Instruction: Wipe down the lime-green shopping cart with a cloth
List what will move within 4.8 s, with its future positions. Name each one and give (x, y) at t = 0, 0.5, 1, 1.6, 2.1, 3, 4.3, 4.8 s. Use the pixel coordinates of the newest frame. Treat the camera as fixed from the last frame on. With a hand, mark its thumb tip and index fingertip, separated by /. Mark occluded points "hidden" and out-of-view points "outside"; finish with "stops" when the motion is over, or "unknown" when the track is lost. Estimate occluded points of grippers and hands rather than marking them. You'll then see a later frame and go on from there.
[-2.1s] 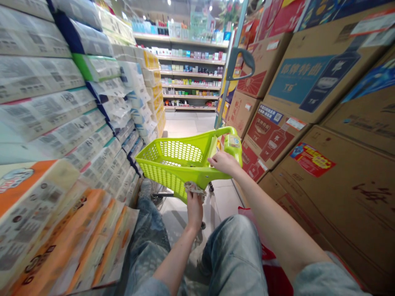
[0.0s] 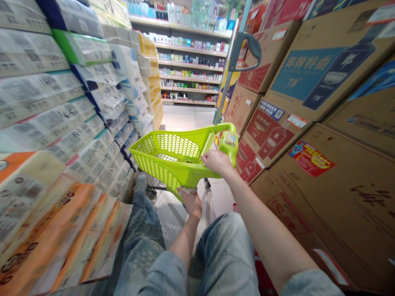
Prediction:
grey-beige patterned cloth: hidden (191, 184) (188, 187) (174, 167) (179, 150) (186, 162) (157, 160) (185, 164)
right hand: (203, 156)/(206, 161) (203, 155)/(206, 160) (203, 156)/(206, 162) (201, 157)/(205, 163) (201, 156)/(205, 162) (202, 156)/(206, 163) (213, 158)/(218, 164) (217, 158)/(221, 162)

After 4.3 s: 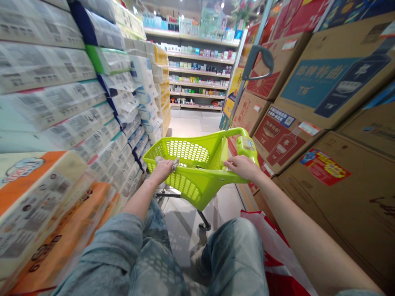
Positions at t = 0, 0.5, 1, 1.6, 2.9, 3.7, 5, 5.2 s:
lime-green shopping cart: (199, 166) (201, 166) (200, 166) (201, 165) (201, 162) (201, 165) (207, 166) (209, 166)
grey-beige patterned cloth: (168, 163) (196, 167) (175, 166) (186, 171) (206, 176) (205, 168) (190, 172) (197, 175)
left hand: (175, 168)/(174, 167) (202, 172)/(204, 171) (185, 170)/(186, 169) (197, 175)/(201, 164) (209, 176)/(208, 180) (204, 171)/(205, 170) (190, 173)/(191, 173) (197, 178)/(198, 170)
right hand: (225, 162)/(229, 169) (228, 162)/(231, 167) (228, 161)/(231, 165) (218, 164)/(224, 167) (213, 162)/(219, 164) (215, 165)/(222, 168) (220, 165)/(227, 169) (211, 168)/(221, 172)

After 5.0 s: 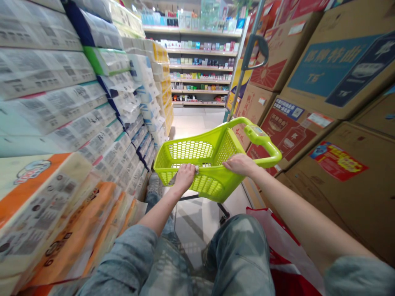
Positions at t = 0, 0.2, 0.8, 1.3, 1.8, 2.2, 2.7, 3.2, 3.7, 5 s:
lime-green shopping cart: (210, 164) (212, 163) (211, 164) (212, 164) (219, 162) (223, 161) (224, 164) (225, 164) (221, 163) (213, 162)
grey-beige patterned cloth: (193, 170) (200, 172) (196, 171) (164, 174) (178, 182) (193, 188) (190, 194) (190, 193) (179, 186) (165, 181)
left hand: (193, 171)/(193, 171) (200, 175)/(201, 167) (194, 172)/(196, 172) (164, 175)/(165, 175) (177, 183)/(179, 184) (193, 192)/(194, 193) (190, 196)/(191, 198) (189, 195)/(191, 195) (178, 187)/(180, 187) (161, 182)/(163, 176)
right hand: (223, 162)/(230, 166) (214, 165)/(224, 169) (214, 166)/(224, 171) (217, 165)/(227, 169) (209, 166)/(216, 171) (203, 174)/(210, 179) (206, 176)/(210, 180) (205, 176)/(210, 181) (222, 172)/(228, 172) (206, 169)/(213, 169)

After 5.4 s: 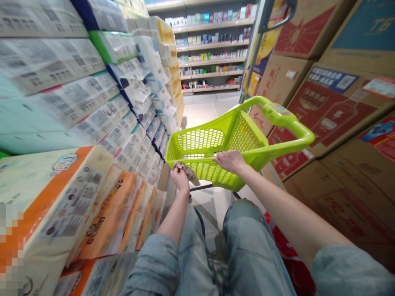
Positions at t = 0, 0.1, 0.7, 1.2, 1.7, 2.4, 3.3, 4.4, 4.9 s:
lime-green shopping cart: (226, 150) (225, 149) (222, 149) (222, 150) (220, 147) stops
grey-beige patterned cloth: (188, 173) (188, 174) (196, 172) (192, 165) (189, 160) (205, 164) (204, 166) (214, 164) (210, 167)
left hand: (182, 168)/(184, 167) (184, 169)/(186, 167) (189, 168)/(190, 163) (191, 168)/(194, 163) (190, 163)/(190, 155) (204, 168)/(207, 161) (203, 162)/(206, 159) (215, 166)/(217, 164) (207, 164)/(210, 162)
right hand: (213, 158)/(221, 159) (212, 158)/(220, 160) (211, 155)/(220, 157) (209, 155)/(218, 157) (207, 153)/(216, 156) (209, 148)/(217, 152) (206, 151)/(214, 156) (213, 150)/(226, 155) (212, 150)/(225, 155)

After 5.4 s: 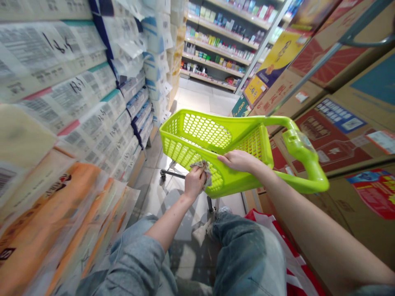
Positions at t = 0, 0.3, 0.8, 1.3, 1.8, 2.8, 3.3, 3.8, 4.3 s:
grey-beige patterned cloth: (204, 172) (203, 174) (210, 177) (206, 181) (214, 180) (202, 177) (200, 176) (191, 169) (186, 170)
left hand: (205, 172)/(208, 165) (203, 171)/(207, 167) (210, 175)/(213, 173) (207, 179)/(212, 176) (213, 182)/(215, 181) (200, 172)/(203, 170) (201, 175)/(204, 173) (193, 170)/(195, 169) (187, 170)/(189, 170)

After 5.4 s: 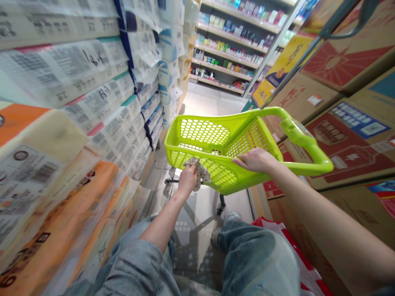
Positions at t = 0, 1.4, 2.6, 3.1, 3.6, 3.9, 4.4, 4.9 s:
grey-beige patterned cloth: (199, 171) (203, 173) (208, 173) (197, 170) (198, 173) (198, 174) (197, 175) (193, 170)
left hand: (195, 169)/(198, 167) (198, 170)/(201, 165) (208, 177)/(210, 172) (193, 167)/(192, 164) (191, 165)/(184, 164) (192, 162)/(184, 161) (193, 165)/(190, 164) (190, 163)/(186, 161)
right hand: (233, 161)/(244, 163) (212, 153)/(221, 160) (214, 155)/(221, 160) stops

